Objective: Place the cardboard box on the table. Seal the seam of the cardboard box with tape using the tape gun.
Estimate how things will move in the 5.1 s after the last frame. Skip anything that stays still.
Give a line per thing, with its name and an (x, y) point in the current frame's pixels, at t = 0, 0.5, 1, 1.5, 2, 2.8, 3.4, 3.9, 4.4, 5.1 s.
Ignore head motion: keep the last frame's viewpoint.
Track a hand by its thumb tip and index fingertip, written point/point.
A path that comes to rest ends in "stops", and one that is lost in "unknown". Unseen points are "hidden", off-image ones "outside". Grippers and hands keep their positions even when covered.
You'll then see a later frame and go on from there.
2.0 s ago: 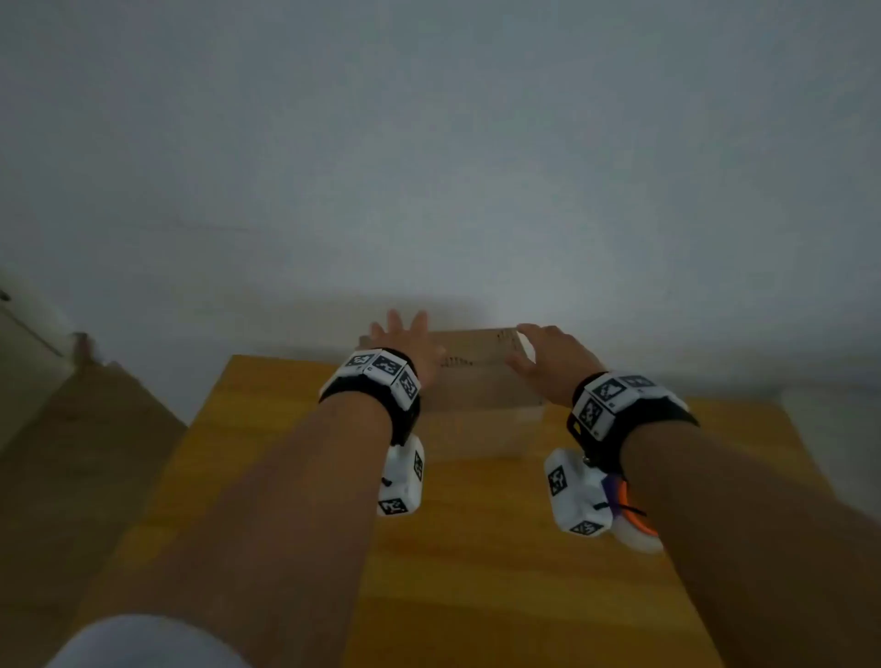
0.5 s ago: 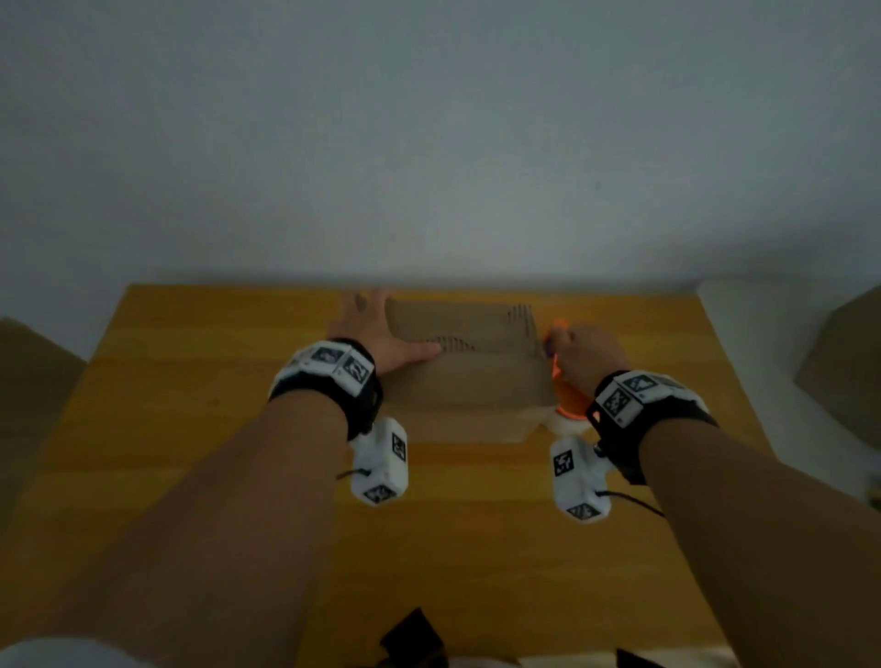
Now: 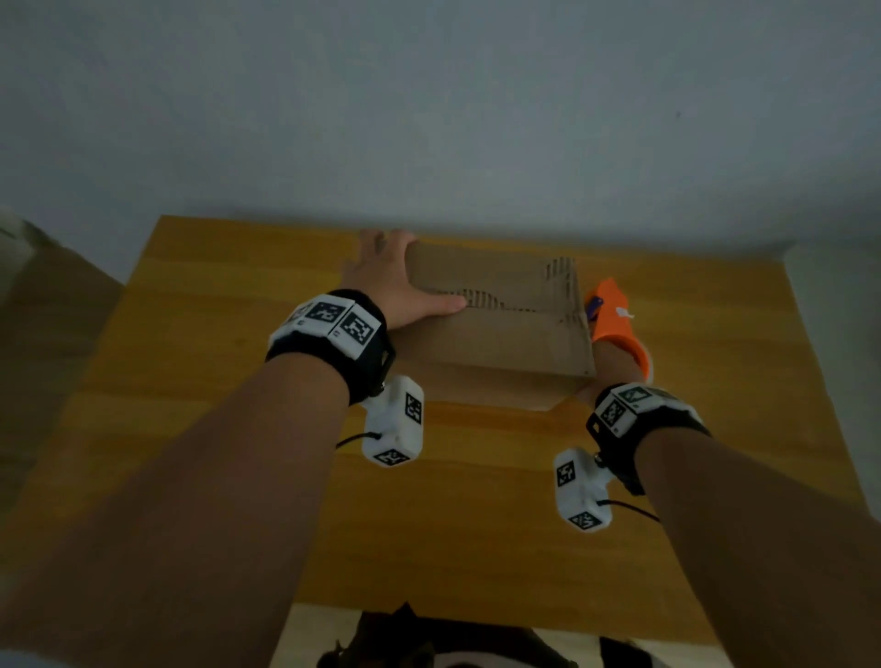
purple and orange tape gun: (617, 331) (617, 318) (671, 192) (578, 169) (498, 228) (466, 216) (429, 236) (455, 260) (435, 266) (426, 269)
left hand: (462, 301)/(413, 247) (462, 299)/(410, 246) (480, 204)/(465, 174) (452, 134)/(494, 156) (400, 240)/(401, 239) (365, 243)/(367, 242) (332, 255)/(317, 268) (330, 275)/(325, 286) (333, 287)/(335, 300) (364, 302)/(367, 327)
right hand: (581, 365)/(592, 354) (599, 330)/(612, 332) (704, 164)/(708, 182) (613, 128)/(619, 160) (500, 225)/(522, 213) (477, 263)/(473, 186) (458, 271)/(423, 202) (482, 290)/(444, 232) (458, 292)/(427, 243) (447, 291)/(421, 251)

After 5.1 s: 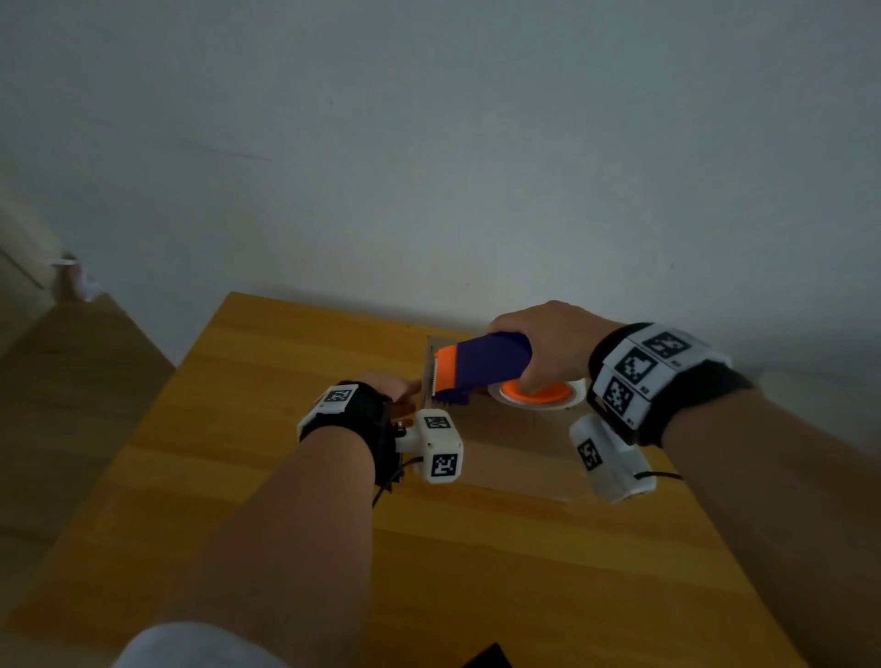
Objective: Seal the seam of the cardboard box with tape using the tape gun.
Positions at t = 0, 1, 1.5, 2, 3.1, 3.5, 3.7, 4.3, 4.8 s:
brown cardboard box: (509, 427) (513, 427) (515, 426) (505, 419) (497, 422) (462, 420) stops
purple and orange tape gun: (501, 368) (512, 369) (529, 375) (603, 387) (578, 389) (530, 384) (533, 385) (597, 397) (595, 405)
right hand: (511, 386)/(488, 352) (531, 382)/(484, 335) (556, 384)/(500, 337) (629, 397)/(569, 352) (593, 388)/(540, 349) (540, 388)/(492, 350) (549, 394)/(496, 353) (626, 408)/(559, 360) (615, 406)/(555, 366)

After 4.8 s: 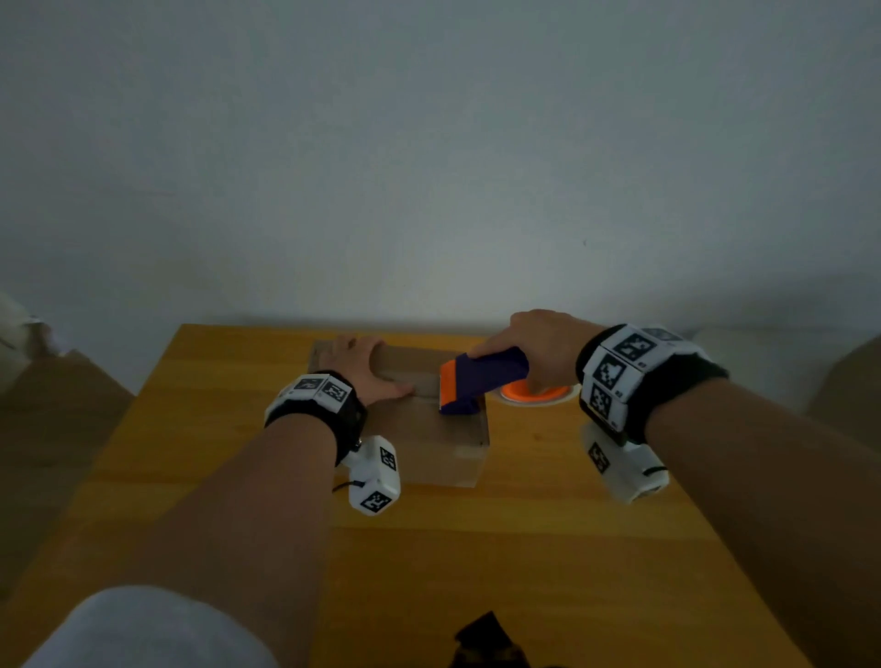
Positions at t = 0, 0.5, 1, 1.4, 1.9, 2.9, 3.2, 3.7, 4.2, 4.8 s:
brown cardboard box: (396, 412) (394, 411) (393, 409) (423, 409) stops
purple and orange tape gun: (501, 377) (502, 379) (509, 378) (530, 373) (524, 375) (529, 334) (532, 368) (524, 377) stops
left hand: (408, 386)/(379, 342) (433, 386)/(411, 348) (430, 377)/(405, 349) (417, 390)/(399, 341) (384, 395)/(377, 336) (404, 406)/(386, 341) (401, 400)/(392, 348) (389, 375)/(388, 359) (449, 373)/(437, 335) (445, 453)/(470, 350)
right hand: (517, 375)/(463, 347) (518, 375)/(461, 344) (533, 377)/(473, 343) (547, 369)/(489, 338) (538, 374)/(495, 335) (566, 346)/(512, 307) (548, 377)/(510, 344) (528, 381)/(506, 352) (538, 379)/(512, 356) (542, 382)/(521, 359)

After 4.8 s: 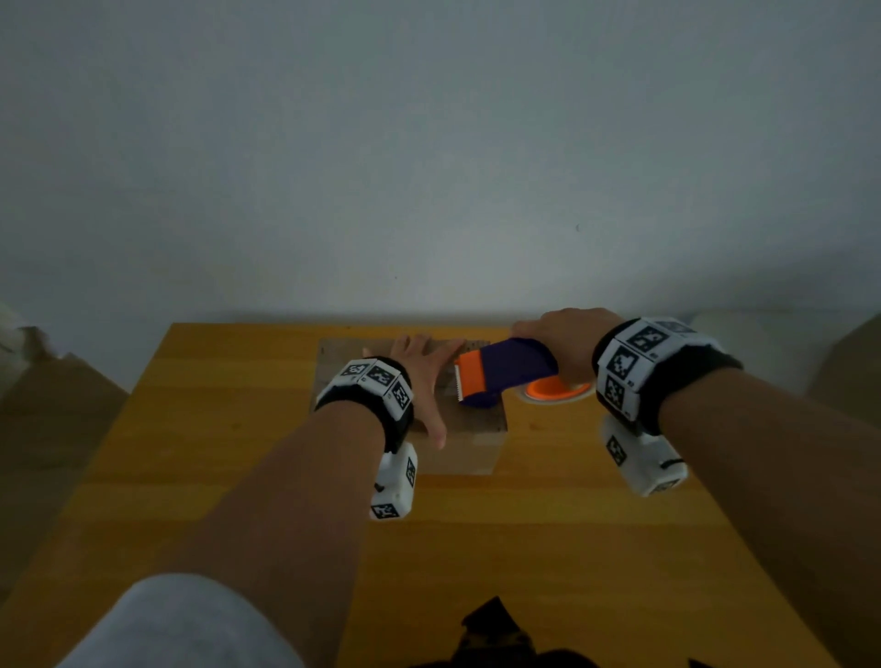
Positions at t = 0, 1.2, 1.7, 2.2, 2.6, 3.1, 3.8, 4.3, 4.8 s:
brown cardboard box: (410, 405) (415, 403) (409, 402) (409, 401) (385, 398) (378, 397) stops
purple and orange tape gun: (522, 369) (564, 373) (557, 374) (555, 375) (536, 375) (528, 370) (577, 397) (501, 392) (492, 400)
left hand: (438, 446)/(461, 341) (451, 436)/(459, 339) (469, 348)/(455, 338) (489, 446)/(505, 344) (463, 427)/(470, 355) (456, 433)/(479, 359) (450, 427)/(469, 379) (452, 433)/(467, 385) (455, 435)/(464, 385)
right hand: (535, 371)/(513, 348) (568, 378)/(560, 342) (562, 388)/(557, 351) (565, 387)/(558, 353) (538, 400)/(523, 346) (533, 380)/(516, 341) (585, 412)/(578, 376) (517, 394)/(508, 365) (505, 414)/(519, 408)

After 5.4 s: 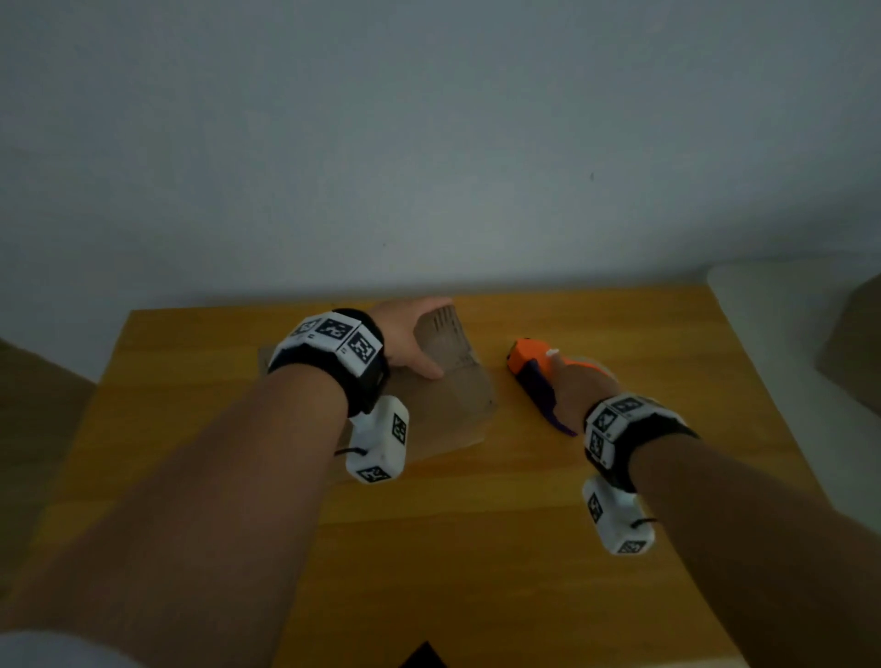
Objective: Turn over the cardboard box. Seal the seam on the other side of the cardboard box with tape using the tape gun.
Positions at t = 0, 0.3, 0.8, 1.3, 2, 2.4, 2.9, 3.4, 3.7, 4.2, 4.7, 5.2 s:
brown cardboard box: (392, 386) (398, 391) (385, 398) (418, 412) (446, 449) (450, 455) stops
purple and orange tape gun: (552, 381) (536, 395) (536, 395) (536, 395) (536, 395) (546, 385) (556, 376) (537, 274) (521, 267) (487, 292) (487, 309) (555, 321)
left hand: (442, 376)/(446, 299) (417, 382)/(384, 344) (340, 379)/(312, 350) (357, 395)/(304, 411) (404, 351)/(406, 328) (411, 356)/(408, 358) (406, 344)/(412, 340) (459, 212)/(463, 238) (430, 199)/(449, 229) (403, 277)/(408, 268) (397, 291)/(394, 291) (393, 323)/(388, 326)
right hand: (562, 399)/(552, 349) (456, 320)/(487, 373) (435, 337)/(482, 366) (469, 320)/(517, 356) (541, 343)/(546, 338) (539, 370)/(572, 397) (573, 389)/(579, 391) (547, 255)/(551, 264) (536, 249)/(547, 267) (508, 330)/(513, 279) (527, 332)/(524, 282) (587, 340)/(576, 294)

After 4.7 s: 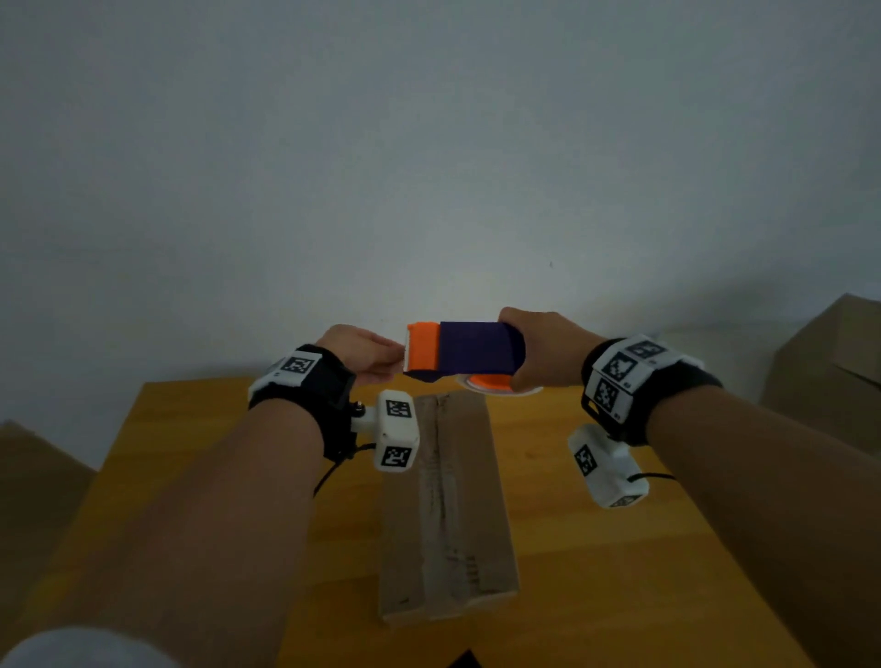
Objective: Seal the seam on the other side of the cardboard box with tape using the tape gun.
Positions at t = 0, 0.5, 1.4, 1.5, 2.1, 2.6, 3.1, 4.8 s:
purple and orange tape gun: (476, 354) (523, 365) (509, 370) (507, 370) (517, 373) (529, 372) (529, 373) hidden
left hand: (400, 354)/(398, 354) (395, 381)/(391, 384) (396, 399)/(388, 393) (397, 399)/(388, 394) (419, 404)/(375, 402) (412, 404)/(393, 402) (417, 398)/(396, 402) (421, 398)/(399, 403)
right hand: (506, 382)/(501, 343) (554, 389)/(543, 353) (539, 382)/(531, 352) (537, 381)/(529, 351) (552, 394)/(538, 358) (563, 396)/(548, 362) (568, 400)/(551, 365) unknown

